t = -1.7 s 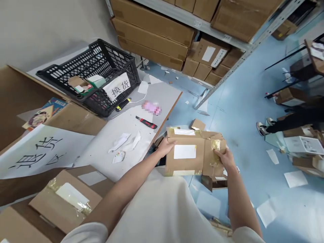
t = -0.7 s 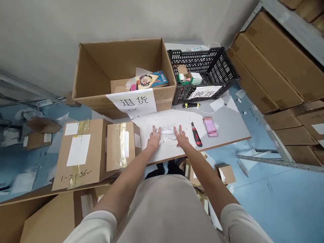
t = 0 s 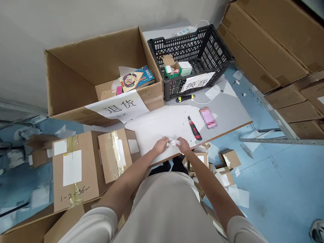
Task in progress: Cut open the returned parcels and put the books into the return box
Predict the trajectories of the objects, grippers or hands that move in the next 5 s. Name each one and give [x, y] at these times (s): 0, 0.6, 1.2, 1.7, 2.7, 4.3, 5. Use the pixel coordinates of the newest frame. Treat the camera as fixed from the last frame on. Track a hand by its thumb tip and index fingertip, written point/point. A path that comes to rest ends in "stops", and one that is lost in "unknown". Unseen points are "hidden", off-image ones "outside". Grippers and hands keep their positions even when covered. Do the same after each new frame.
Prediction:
white paper scraps: [173, 142] [221, 179] hidden hidden hidden hidden hidden
small taped cardboard parcel: [117, 155] [117, 155] [117, 155] [117, 155] [163, 137] [160, 136] [159, 133]
left hand: [168, 147]/[171, 144] [208, 179]/[216, 164] [136, 171]/[133, 160] [98, 189]/[114, 171] [142, 141]/[140, 135] [140, 148]/[143, 145] [143, 149]/[144, 150]
right hand: [178, 144]/[177, 140] [223, 188]/[233, 181] [156, 139]/[154, 133] [120, 133]/[121, 130] [182, 141]/[183, 138] [181, 131]/[178, 129] [178, 131]/[178, 132]

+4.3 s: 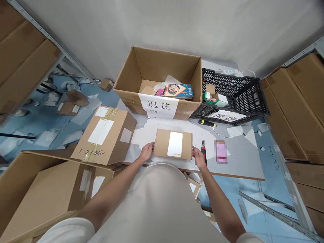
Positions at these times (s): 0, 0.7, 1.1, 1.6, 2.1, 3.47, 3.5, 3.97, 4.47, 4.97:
red and black utility knife: [204, 153] [204, 153] [204, 153] [204, 153] [204, 153] [204, 153] [204, 153] [203, 150] [189, 147] [170, 142]
left hand: [153, 145]/[155, 144] [157, 147]/[156, 149] [157, 141]/[155, 147] [155, 155]/[157, 147] [157, 140]/[155, 147] [156, 141]/[155, 147] [156, 141]/[155, 146] [156, 144]/[154, 140] [167, 156]/[172, 150] [167, 156]/[171, 152]
right hand: [194, 150]/[191, 148] [192, 149]/[191, 150] [192, 144]/[190, 149] [190, 159]/[190, 151] [191, 145]/[189, 150] [191, 144]/[189, 150] [191, 144]/[189, 150] [199, 156]/[205, 153] unknown

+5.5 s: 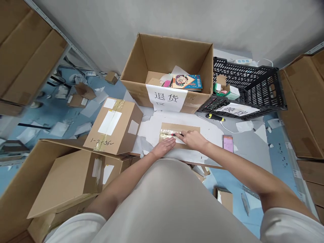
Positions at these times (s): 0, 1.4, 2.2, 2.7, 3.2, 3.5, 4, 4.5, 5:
red and black utility knife: [179, 136] [210, 148] [214, 153] [216, 156] [205, 146] [202, 129] [198, 136] [197, 153] [203, 130]
left hand: [173, 149]/[177, 144] [176, 150]/[175, 127] [175, 149]/[175, 126] [176, 149]/[174, 126] [163, 125]/[164, 124] [164, 137]/[162, 138] [170, 138]/[167, 133] [174, 121]/[174, 112] [160, 141]/[155, 137]
right hand: [185, 138]/[177, 135] [211, 150]/[209, 143] unknown

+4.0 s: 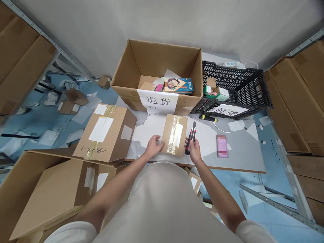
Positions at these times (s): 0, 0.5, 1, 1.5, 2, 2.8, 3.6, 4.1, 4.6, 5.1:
small taped cardboard parcel: [174, 135] [173, 135] [170, 138] [172, 137] [172, 137] [172, 137] [171, 140] [171, 135] [172, 134] [171, 141]
red and black utility knife: [191, 138] [191, 155] [196, 131] [198, 149] [201, 149] [209, 154] [195, 140] [194, 139] [195, 145] [195, 140]
left hand: [164, 141]/[161, 136] [168, 124]/[167, 115] [154, 145]/[149, 141] [168, 151]/[167, 127] [168, 149]/[168, 128] [167, 146]/[165, 127] [154, 134]/[154, 138] [152, 137]/[154, 134] [154, 147]/[154, 145] [152, 138]/[152, 142]
right hand: [191, 140]/[191, 140] [193, 155]/[191, 155] [197, 132]/[196, 133] [199, 150]/[197, 148] [200, 150]/[197, 147] [207, 158]/[207, 158] [193, 141]/[193, 140] [192, 141]/[191, 140] [193, 147]/[192, 147] [192, 142]/[192, 141]

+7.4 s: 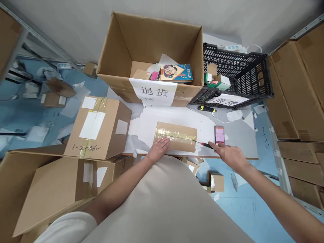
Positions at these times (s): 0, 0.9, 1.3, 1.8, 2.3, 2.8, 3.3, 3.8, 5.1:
small taped cardboard parcel: [175, 137] [175, 137] [175, 137] [175, 137] [168, 126] [168, 132] [166, 131] [166, 137] [166, 135]
red and black utility knife: [206, 145] [211, 147] [208, 138] [205, 150] [184, 142] [185, 147] [191, 148] [196, 141] [195, 154]
left hand: [169, 149]/[172, 143] [169, 151]/[171, 125] [166, 146]/[165, 124] [165, 146]/[164, 123] [162, 137]/[156, 126] [161, 140]/[157, 126] [156, 124]/[149, 119] [156, 142]/[149, 127] [161, 148]/[158, 123]
right hand: [220, 151]/[211, 143] [206, 148]/[202, 143] [203, 139]/[197, 135] [203, 149]/[197, 145] [184, 139]/[182, 138] [186, 146]/[184, 145] [192, 144]/[190, 144] [195, 140]/[194, 140] [193, 154]/[191, 156]

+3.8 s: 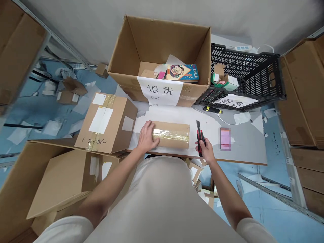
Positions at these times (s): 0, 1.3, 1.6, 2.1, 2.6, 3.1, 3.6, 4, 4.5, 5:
small taped cardboard parcel: [170, 135] [170, 133] [170, 133] [170, 133] [167, 133] [169, 129] [167, 128] [169, 132] [168, 135] [170, 135]
red and black utility knife: [200, 138] [199, 152] [213, 147] [195, 135] [182, 150] [182, 150] [182, 150] [182, 150] [182, 150] hidden
left hand: [160, 140]/[154, 124] [165, 146]/[163, 121] [165, 146]/[163, 121] [163, 146]/[165, 134] [161, 145]/[167, 141] [160, 145]/[167, 142] [148, 145]/[154, 119] [147, 140]/[154, 121] [158, 130]/[159, 128] [161, 145]/[157, 132]
right hand: [200, 140]/[199, 139] [197, 154]/[195, 156] [212, 149]/[209, 148] [196, 140]/[202, 135] [171, 135]/[169, 123] [176, 115]/[179, 113] [175, 137]/[175, 126] [179, 158]/[173, 148] [178, 144]/[172, 138] [182, 141]/[186, 131]

